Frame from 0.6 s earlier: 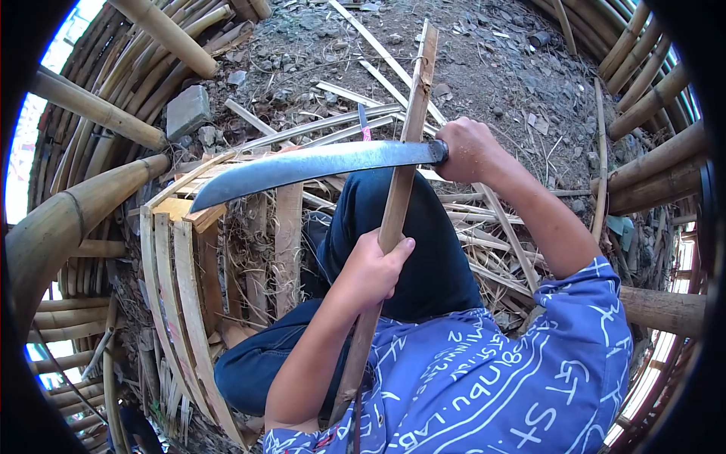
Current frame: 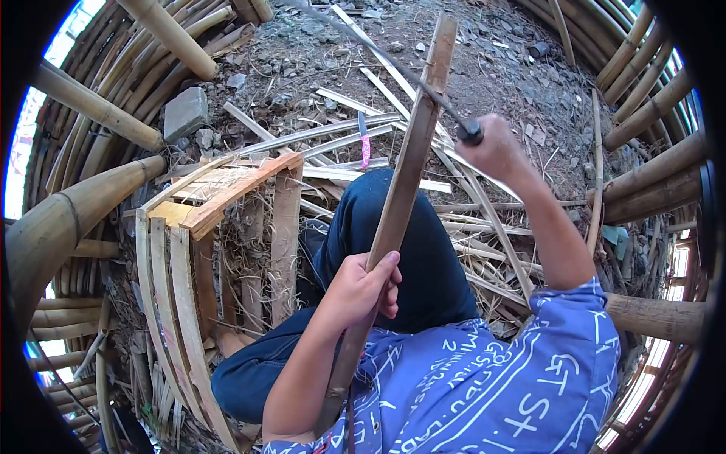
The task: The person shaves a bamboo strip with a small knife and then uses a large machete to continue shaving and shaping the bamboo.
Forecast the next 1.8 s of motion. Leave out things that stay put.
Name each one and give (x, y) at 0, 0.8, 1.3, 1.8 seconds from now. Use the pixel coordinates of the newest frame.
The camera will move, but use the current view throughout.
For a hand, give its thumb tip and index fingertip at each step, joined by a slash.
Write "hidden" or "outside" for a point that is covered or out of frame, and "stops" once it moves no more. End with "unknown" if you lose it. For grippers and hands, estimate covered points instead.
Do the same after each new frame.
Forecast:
large curved machete: (383, 59) (325, 161) (332, 135) (457, 49)
long wide bamboo strip: (392, 221) (395, 238) (392, 243) (386, 238)
left hand: (398, 250)/(397, 275) (405, 247)/(399, 270) (401, 258)/(396, 282) (399, 276)/(386, 287)
right hand: (462, 141)/(470, 145) (447, 158)/(455, 152) (455, 128)/(462, 128) (487, 140)/(493, 148)

